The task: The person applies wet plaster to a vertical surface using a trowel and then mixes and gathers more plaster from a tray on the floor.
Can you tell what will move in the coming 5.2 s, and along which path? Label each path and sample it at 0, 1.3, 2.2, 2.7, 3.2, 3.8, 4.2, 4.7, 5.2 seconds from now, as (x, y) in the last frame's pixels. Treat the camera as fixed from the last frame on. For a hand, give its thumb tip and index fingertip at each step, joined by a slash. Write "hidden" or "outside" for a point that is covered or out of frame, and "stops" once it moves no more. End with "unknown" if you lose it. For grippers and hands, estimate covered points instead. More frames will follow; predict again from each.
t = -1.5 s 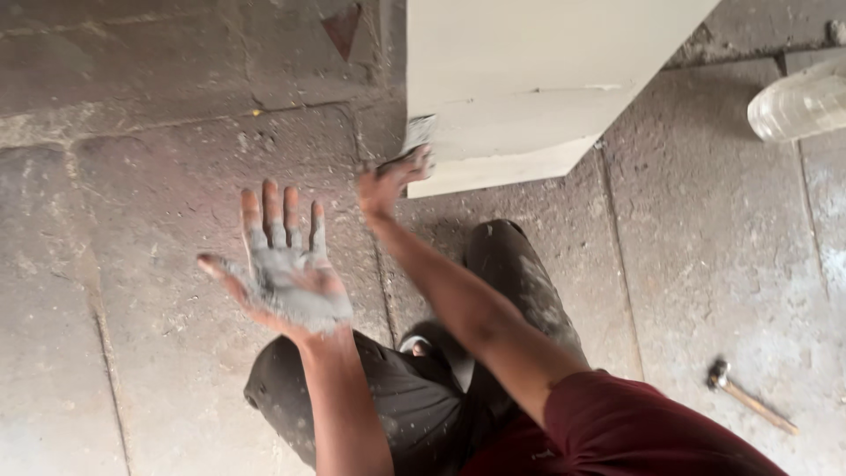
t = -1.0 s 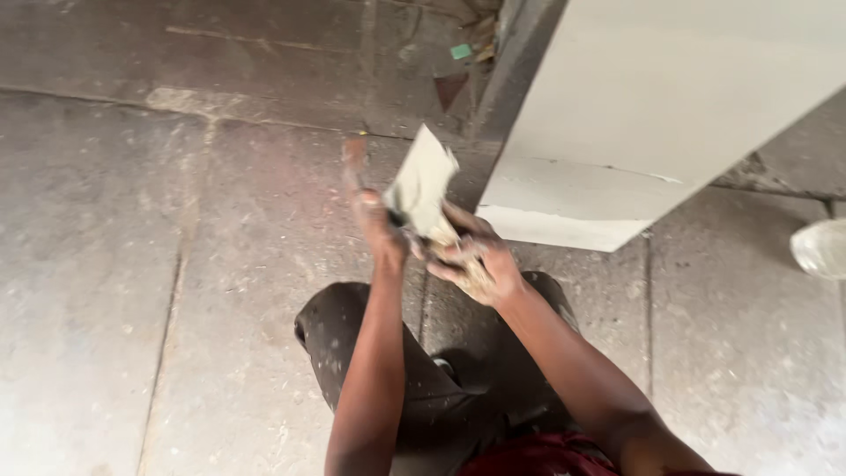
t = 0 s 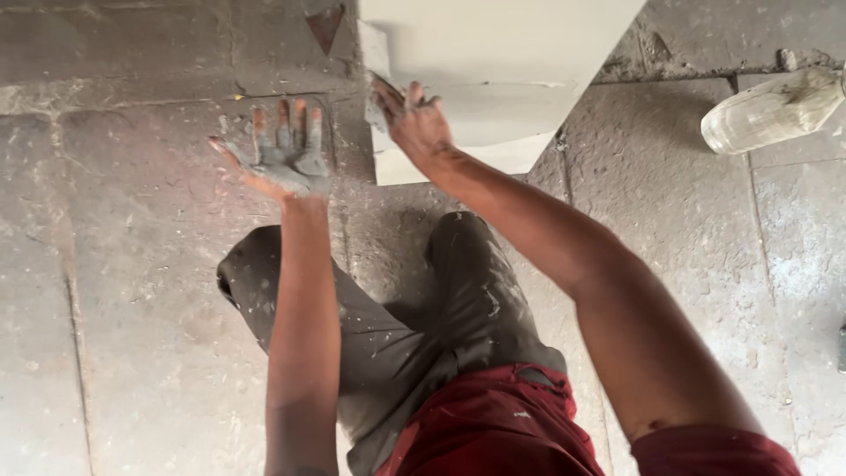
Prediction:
wide metal plastering trowel: (378, 77) (458, 233) (427, 216) (543, 173) (503, 140) (267, 125) (292, 178) (420, 162) (433, 96)
left hand: (210, 141)/(257, 103) (365, 161)/(357, 117) (397, 160)/(416, 171) (295, 143)/(334, 140) (226, 168)/(287, 138) (135, 246)/(185, 182) (236, 176)/(210, 104) (194, 168)/(254, 106) (202, 159)/(254, 107)
right hand: (424, 109)/(379, 92) (478, 279)/(456, 245) (445, 249)/(430, 228) (533, 189)/(530, 176) (472, 168)/(508, 144) (270, 161)/(283, 122) (326, 241)/(296, 194) (450, 201)/(407, 174) (469, 129)/(428, 107)

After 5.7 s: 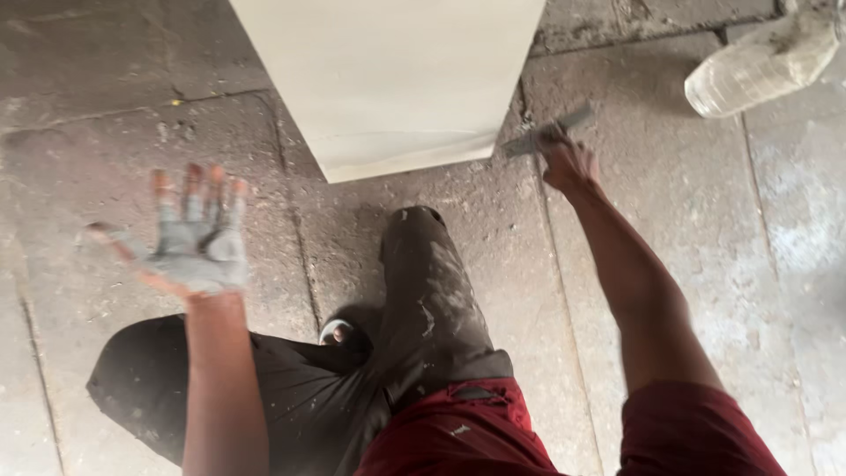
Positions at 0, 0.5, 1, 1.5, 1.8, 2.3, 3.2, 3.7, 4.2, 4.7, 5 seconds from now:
wide metal plastering trowel: (549, 132) (375, 262) (279, 196) (349, 194) (334, 249) (320, 200) outside (542, 104) (519, 157) (320, 153) (38, 293)
cream rectangular panel: (397, 73) (397, 73) (397, 73) (397, 73) (397, 73) (397, 73) (397, 73) (397, 73) (397, 73) (397, 73) outside
left hand: (92, 239)/(161, 177) (331, 200)/(368, 200) (159, 208)/(198, 112) (236, 150)/(274, 152) (278, 167)/(330, 182) (248, 170)/(248, 102) (168, 153)/(236, 99) (197, 150)/(267, 121) (345, 168)/(377, 161) (273, 246)/(333, 209) (188, 305)/(238, 259)
right hand: (552, 162)/(533, 136) (401, 300)/(384, 278) (309, 265)/(289, 221) (368, 243)/(352, 206) (367, 291)/(350, 264) (335, 255)/(325, 213) (597, 1)/outside (540, 122)/(549, 89) (525, 167)/(518, 177) (591, 12)/outside outside

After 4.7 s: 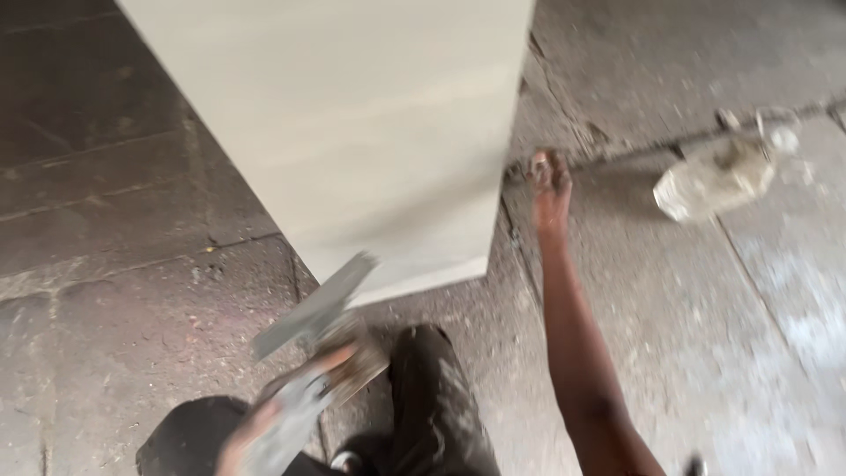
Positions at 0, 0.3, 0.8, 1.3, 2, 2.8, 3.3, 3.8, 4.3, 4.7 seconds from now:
wide metal plastering trowel: (321, 315) (64, 471) outside outside (316, 318) (331, 315) outside outside (542, 25) outside
cream rectangular panel: (364, 119) (376, 106) (377, 154) (447, 117) (393, 104) stops
left hand: (276, 410)/(333, 361) (195, 471)/(246, 412) outside/(239, 468) outside/(272, 462) (293, 391)/(334, 348) (147, 303)/(220, 250) (187, 314)/(237, 265) (222, 310)/(264, 280) (257, 309)/(294, 281) (224, 298)/(269, 272)
right hand: (548, 165)/(545, 153) (526, 129)/(522, 131) (458, 56)/(481, 28) (329, 217)/(329, 216) (337, 334)/(331, 323) (391, 336)/(337, 317) outside outside (547, 99)/(531, 24) (540, 6)/outside

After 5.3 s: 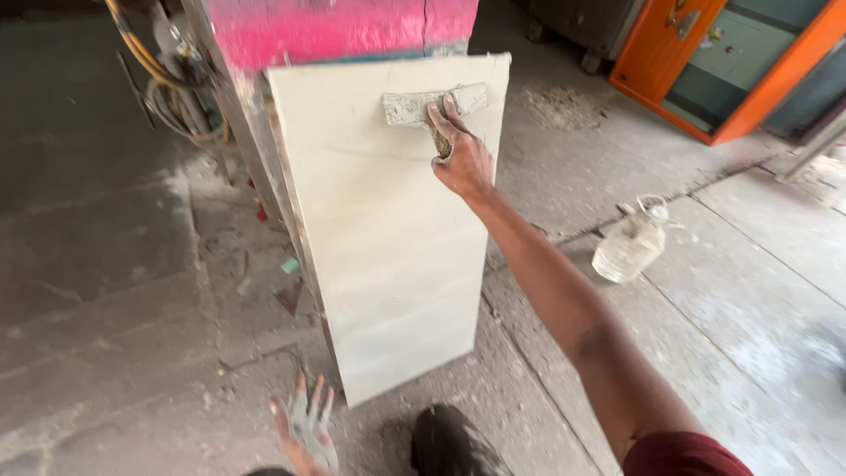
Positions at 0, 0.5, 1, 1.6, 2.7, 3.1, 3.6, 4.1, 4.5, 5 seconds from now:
wide metal plastering trowel: (435, 107) (375, 136) (342, 147) (325, 131) (298, 255) (224, 97) (552, 96) (530, 87) (423, 336) (353, 430)
left hand: (268, 408)/(285, 400) (267, 403)/(286, 386) (263, 401)/(278, 390) (268, 403)/(272, 393) outside/(135, 400) (139, 472)/(185, 373) (264, 360)/(308, 301) (298, 320)/(341, 272) (206, 366)/(283, 299) (254, 351)/(272, 296)
right hand: (442, 162)/(432, 102) (386, 185)/(370, 129) (358, 208)/(328, 152) (345, 187)/(306, 125) (328, 271)/(284, 256) (305, 126)/(256, 83) (558, 134)/(554, 106) (527, 143)/(520, 109) (446, 380)/(422, 369) (395, 462)/(366, 435)

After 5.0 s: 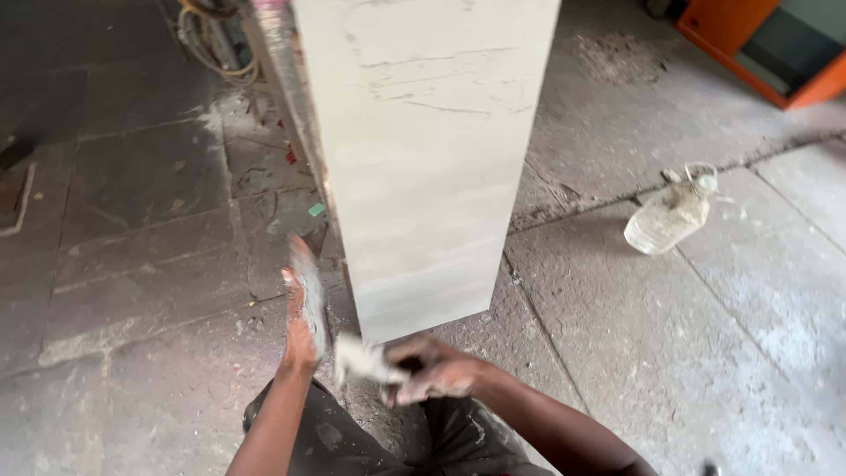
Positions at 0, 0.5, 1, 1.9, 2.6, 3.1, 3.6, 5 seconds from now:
wide metal plastering trowel: (366, 361) (337, 323) (335, 53) (533, 125) (403, 270) (379, 239) (370, 53) (359, 303)
left hand: (278, 282)/(297, 232) (216, 340)/(230, 254) (151, 357)/(195, 252) (304, 262)/(324, 223) (331, 283)/(313, 218) (182, 311)/(252, 230) (211, 316)/(278, 245) (307, 336)/(277, 255)
right hand: (403, 393)/(378, 366) (366, 354)/(350, 322) (404, 76)/(338, 68) (555, 159)/(529, 120) (434, 331)/(410, 293) (424, 251)/(364, 247) (428, 85)/(369, 67) (392, 360)/(373, 324)

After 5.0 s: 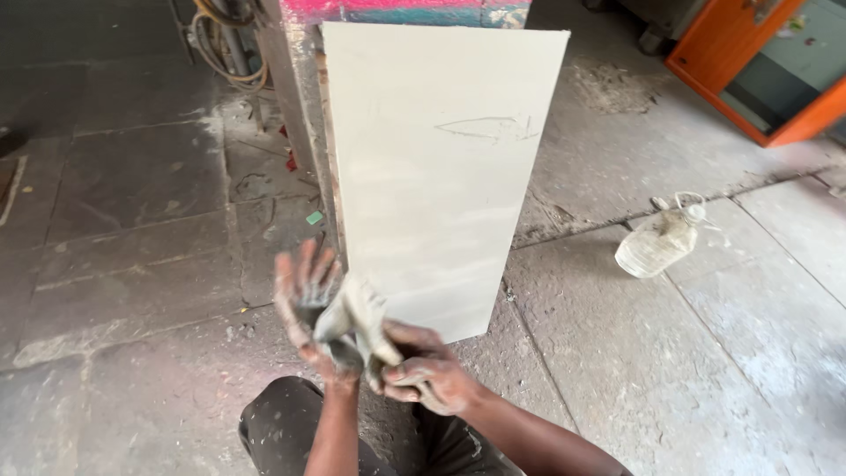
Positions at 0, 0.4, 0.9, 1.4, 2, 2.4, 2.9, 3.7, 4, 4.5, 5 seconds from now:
wide metal plastering trowel: (362, 317) (381, 256) (346, 129) (514, 137) (447, 365) (410, 355) (351, 357) (401, 141) (556, 166) (462, 353) (419, 314)
left hand: (314, 348)/(286, 265) (125, 396)/(177, 283) (186, 362)/(244, 265) (211, 380)/(273, 298) (415, 330)/(427, 319) (328, 340)/(302, 275) (223, 383)/(241, 304) (224, 344)/(292, 277) (260, 339)/(313, 286) (429, 320)/(433, 324) (367, 330)/(353, 258)
right hand: (393, 376)/(375, 339) (437, 278)/(379, 262) (402, 146)/(347, 142) (555, 166)/(513, 147) (469, 408)/(451, 385) (445, 405)/(418, 378) (378, 397)/(362, 354) (442, 166)/(410, 149) (587, 194)/(549, 174) (479, 390)/(458, 372) (450, 371)/(425, 339)

